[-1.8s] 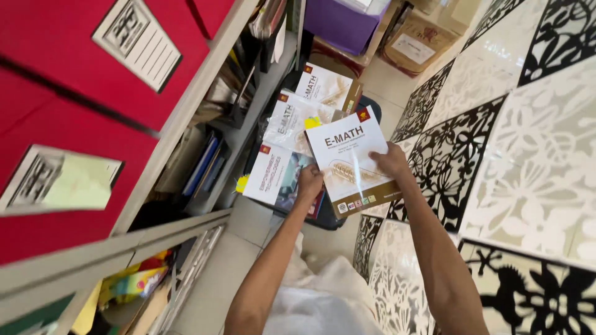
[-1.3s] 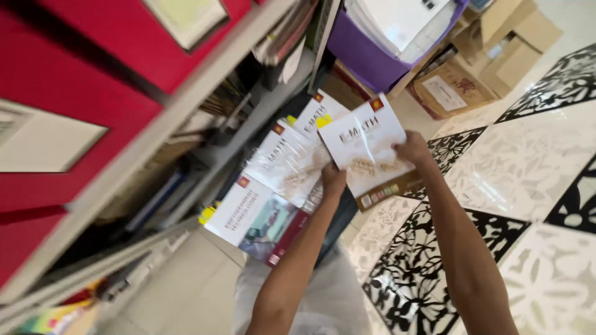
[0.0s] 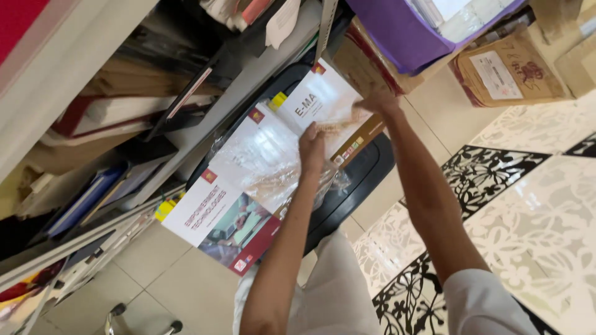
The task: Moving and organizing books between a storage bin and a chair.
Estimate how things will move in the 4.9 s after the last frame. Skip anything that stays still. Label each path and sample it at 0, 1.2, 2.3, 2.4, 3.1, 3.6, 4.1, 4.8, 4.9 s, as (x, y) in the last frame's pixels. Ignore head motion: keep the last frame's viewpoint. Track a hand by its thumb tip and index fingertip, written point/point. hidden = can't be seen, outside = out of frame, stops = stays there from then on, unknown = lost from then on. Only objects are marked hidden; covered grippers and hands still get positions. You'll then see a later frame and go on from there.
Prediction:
white and brown E-Math textbook: (332, 114) (372, 100) stops
left hand: (322, 133)/(315, 123) (266, 330)/(278, 304) outside outside outside outside outside outside outside
right hand: (350, 114)/(369, 78) (306, 333)/(319, 317) outside outside outside outside outside outside outside

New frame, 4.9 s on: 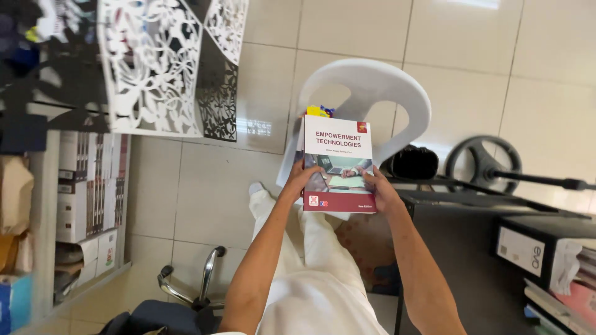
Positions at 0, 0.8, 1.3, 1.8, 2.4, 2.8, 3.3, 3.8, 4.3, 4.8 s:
white and maroon Empowerment Technologies textbook: (339, 165) (169, 173) (6, 127) outside outside outside outside outside outside outside
left hand: (320, 168)/(320, 160) (121, 205)/(112, 188) outside outside outside outside outside outside outside outside
right hand: (363, 172)/(361, 163) (176, 192)/(178, 166) (4, 137)/(2, 116) outside outside outside outside outside outside outside

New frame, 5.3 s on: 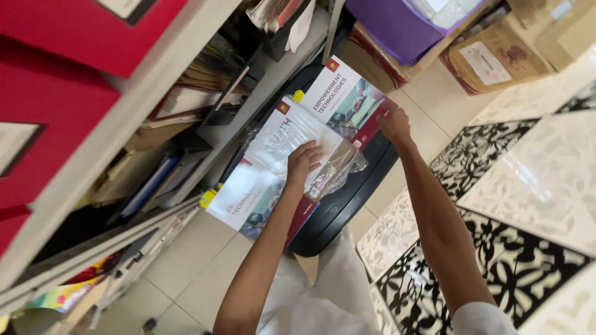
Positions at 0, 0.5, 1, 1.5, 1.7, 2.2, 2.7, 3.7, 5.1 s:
white and maroon Empowerment Technologies textbook: (346, 101) (391, 105) stops
left hand: (313, 149)/(316, 142) (308, 205)/(313, 198) (274, 292)/(287, 284) outside outside outside outside outside outside
right hand: (377, 118)/(381, 106) (365, 212)/(369, 205) (330, 284)/(333, 275) outside outside outside outside outside outside

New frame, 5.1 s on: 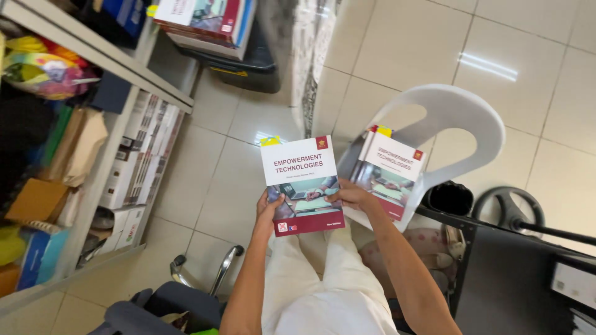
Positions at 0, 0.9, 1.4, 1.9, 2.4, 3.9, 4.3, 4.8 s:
white and maroon Empowerment Technologies textbook: (303, 185) (204, 88) outside outside outside outside outside outside
left hand: (284, 195)/(281, 185) (181, 98)/(176, 91) outside outside outside outside outside outside
right hand: (326, 199)/(320, 182) (234, 94)/(232, 83) outside outside outside outside outside outside

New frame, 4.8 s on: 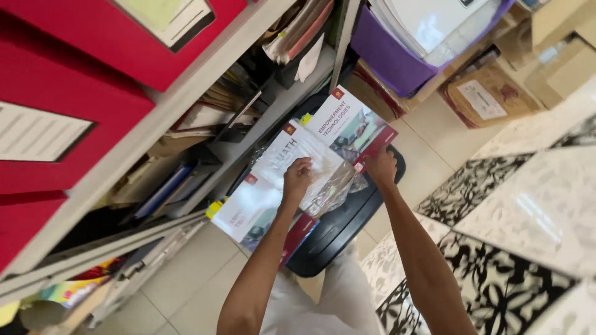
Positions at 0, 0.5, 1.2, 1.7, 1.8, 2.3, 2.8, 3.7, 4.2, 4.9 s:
white and maroon Empowerment Technologies textbook: (350, 128) (372, 118) stops
left hand: (307, 168)/(311, 160) (297, 225)/(299, 206) (248, 311)/(256, 306) outside outside outside outside outside outside outside
right hand: (365, 156)/(379, 145) (347, 236)/(362, 226) outside outside outside outside outside outside outside outside

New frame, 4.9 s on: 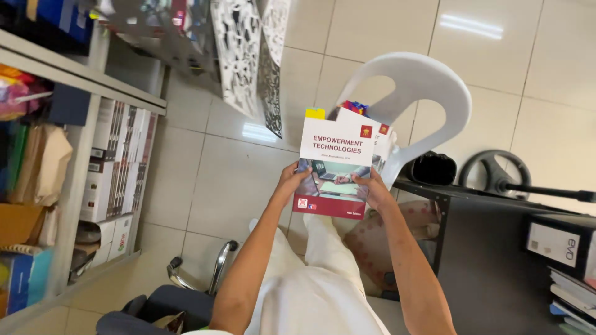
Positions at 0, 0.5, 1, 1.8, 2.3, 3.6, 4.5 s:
white and maroon Empowerment Technologies textbook: (334, 168) (251, 199) (177, 154) outside outside outside outside
left hand: (312, 172)/(311, 163) (228, 209)/(230, 201) (151, 169)/(150, 159) outside outside outside outside
right hand: (354, 177)/(357, 165) (272, 198)/(274, 178) (201, 151)/(199, 135) outside outside outside outside

